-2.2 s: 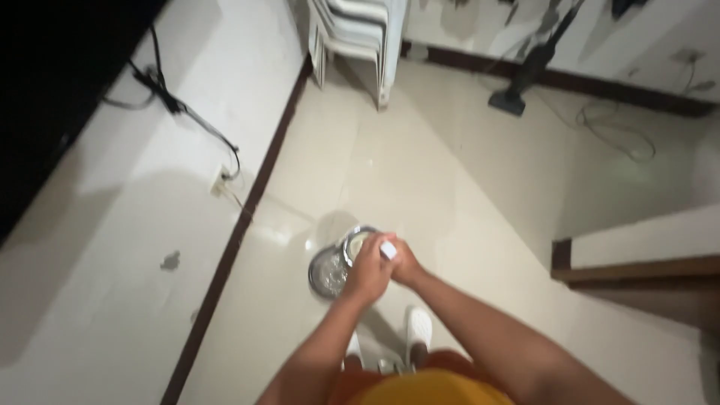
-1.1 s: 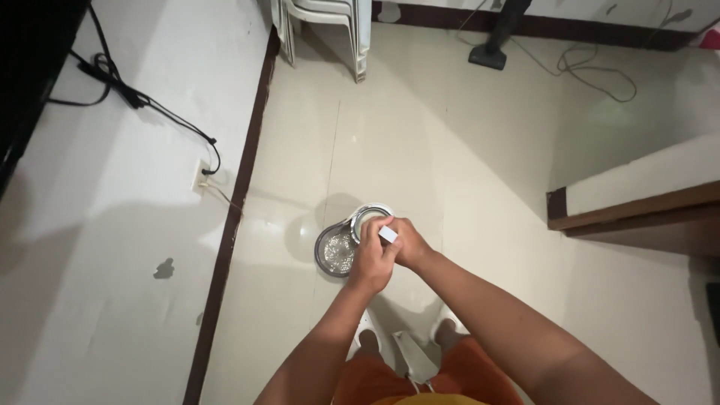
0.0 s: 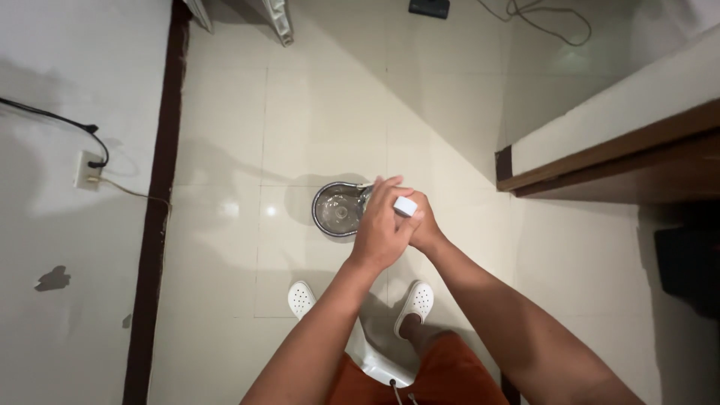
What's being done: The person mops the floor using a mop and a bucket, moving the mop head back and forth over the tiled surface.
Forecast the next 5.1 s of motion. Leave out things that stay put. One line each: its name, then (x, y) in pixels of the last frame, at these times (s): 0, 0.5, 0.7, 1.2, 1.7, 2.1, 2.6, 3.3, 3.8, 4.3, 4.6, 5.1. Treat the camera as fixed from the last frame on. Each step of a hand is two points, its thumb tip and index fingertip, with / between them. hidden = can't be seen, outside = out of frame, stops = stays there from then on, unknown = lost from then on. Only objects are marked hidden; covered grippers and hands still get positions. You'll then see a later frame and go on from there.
spin mop with grey handle and green head: (399, 207) (389, 217) (362, 228) (277, 251) (246, 270) (249, 270) (290, 282) (409, 251) (574, 216) (528, 207) (514, 208) (512, 219)
grey mop bucket with spinner: (354, 210) (348, 210) (328, 214) (307, 226) (324, 218) stops
left hand: (421, 212)/(407, 190) (408, 223)/(388, 203) (379, 231)/(358, 208) (284, 257)/(266, 235) (274, 290)/(229, 253) (283, 261)/(264, 248) (307, 282)/(300, 268) (371, 239)/(367, 220) (528, 218)/(534, 197) (518, 229)/(520, 217) (499, 238)/(515, 217) (488, 259)/(508, 250)
right hand: (382, 214)/(382, 208) (371, 229)/(374, 224) (344, 236)/(346, 231) (260, 264)/(261, 258) (214, 274)/(221, 271) (157, 285)/(182, 282) (269, 297)/(278, 299) outside/(715, 250) outside (547, 237)/(549, 237) (529, 243)/(531, 241) (516, 300)/(521, 298)

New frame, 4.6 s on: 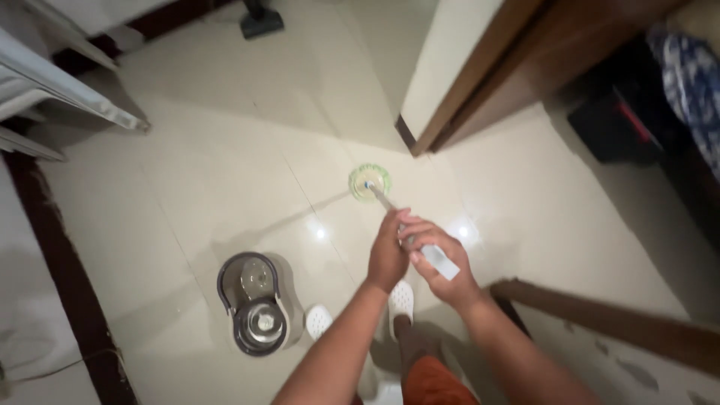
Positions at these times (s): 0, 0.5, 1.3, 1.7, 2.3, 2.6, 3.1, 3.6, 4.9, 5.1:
spin mop with grey handle and green head: (395, 215) (397, 227) (401, 222) (416, 217) (387, 223) (369, 218) (362, 215) (407, 260) (390, 209) (397, 217)
left hand: (408, 241)/(409, 215) (411, 268)/(421, 251) (408, 277)/(411, 239) (436, 247)/(441, 224) (407, 256)/(404, 229) (394, 242)/(387, 224) (392, 228)/(380, 217) (418, 250)/(407, 236) (410, 223)/(398, 198) (411, 226)/(399, 200)
right hand: (413, 253)/(413, 250) (421, 326)/(425, 321) (415, 300)/(413, 294) (464, 261)/(458, 263) (417, 271)/(415, 269) (397, 265)/(394, 263) (389, 254)/(387, 253) (451, 277)/(447, 276) (428, 211)/(429, 215) (432, 220)/(433, 224)

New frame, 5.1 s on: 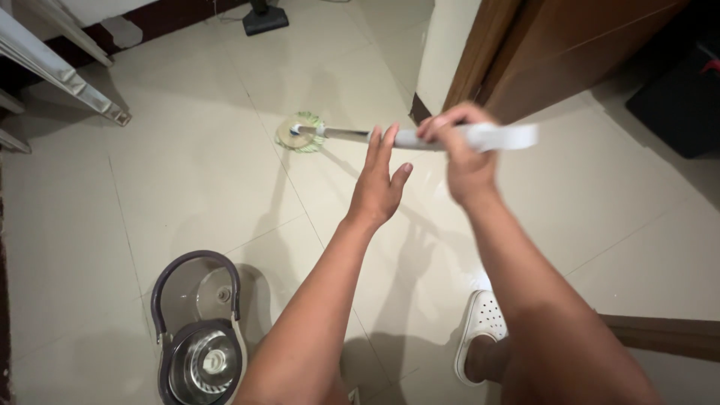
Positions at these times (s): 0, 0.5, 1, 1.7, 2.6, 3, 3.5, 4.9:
spin mop with grey handle and green head: (388, 137) (384, 152) (420, 166) (400, 164) (372, 136) (327, 142) (393, 141) (377, 120)
left hand: (410, 165)/(393, 125) (402, 171)/(373, 136) (441, 199)/(428, 151) (429, 209)/(398, 150) (407, 172)/(372, 123) (379, 182)/(345, 150) (420, 189)/(397, 135) (416, 197)/(396, 141)
right hand: (439, 121)/(441, 128) (462, 122)/(463, 129) (560, 101)/(563, 122) (495, 122)/(498, 134) (452, 118)/(461, 124) (357, 178)/(361, 172) (487, 114)/(496, 118) (425, 115)/(429, 116)

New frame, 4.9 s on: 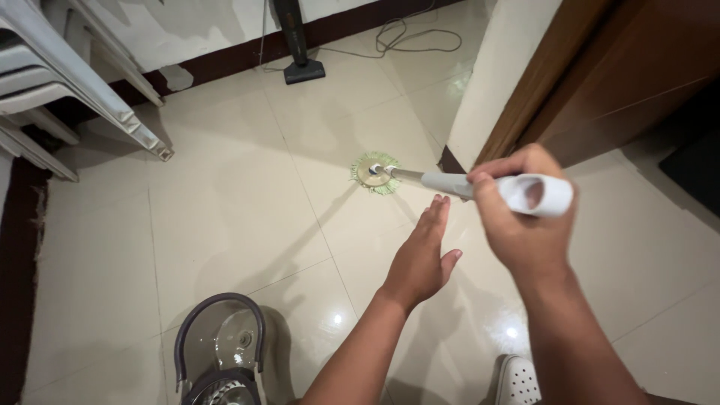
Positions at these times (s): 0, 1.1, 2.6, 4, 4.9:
spin mop with grey handle and green head: (435, 181) (433, 170) (446, 166) (456, 149) (454, 152)
left hand: (459, 252)/(443, 197) (464, 242)/(451, 188) (412, 195)/(414, 200) (400, 195)/(405, 191) (399, 199)/(403, 195)
right hand: (484, 181)/(488, 182) (449, 197)/(456, 190) (465, 196)/(475, 188) (479, 179)/(488, 171) (476, 173)/(480, 165)

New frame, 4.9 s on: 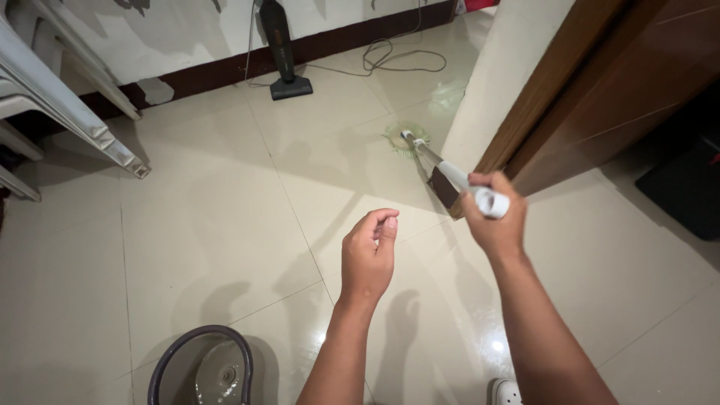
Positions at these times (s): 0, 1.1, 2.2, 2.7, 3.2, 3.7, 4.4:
spin mop with grey handle and green head: (444, 168) (456, 182) (457, 255) (459, 255) (492, 285) (428, 250) (394, 245)
left hand: (392, 216)/(395, 212) (406, 224)/(406, 215) (486, 297)/(483, 257) (486, 288)/(489, 259) (527, 310)/(519, 280) (459, 278)/(457, 256) (433, 272)/(420, 246)
right hand: (466, 189)/(470, 181) (482, 194)/(483, 194) (495, 298)/(490, 295) (506, 312)/(510, 319) (608, 353)/(568, 329) (476, 294)/(471, 288) (445, 286)/(440, 282)

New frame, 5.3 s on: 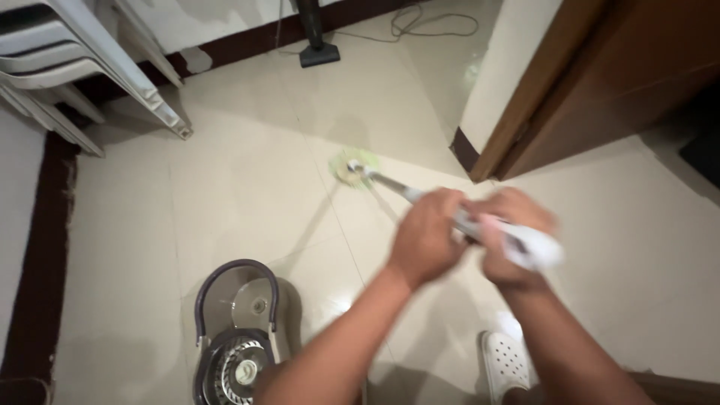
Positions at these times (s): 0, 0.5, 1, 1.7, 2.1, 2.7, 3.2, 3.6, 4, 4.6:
spin mop with grey handle and green head: (414, 197) (380, 185) (385, 188) (382, 186) (366, 174) (362, 170) (381, 180) (406, 179) (360, 160) (406, 171)
left hand: (471, 230)/(463, 196) (417, 220)/(409, 195) (431, 219)/(425, 193) (434, 213)/(424, 190) (412, 210)/(402, 179) (403, 210)/(385, 175) (418, 193)/(401, 162) (438, 187)/(424, 168) (409, 206)/(383, 168) (418, 209)/(395, 167)
right hand: (480, 212)/(472, 211) (414, 227)/(413, 211) (437, 207)/(428, 212) (441, 201)/(433, 207) (408, 207)/(402, 202) (404, 187)/(397, 189) (443, 171)/(444, 181) (568, 157)/(517, 167) (423, 176)/(408, 175) (571, 99)/(530, 152)

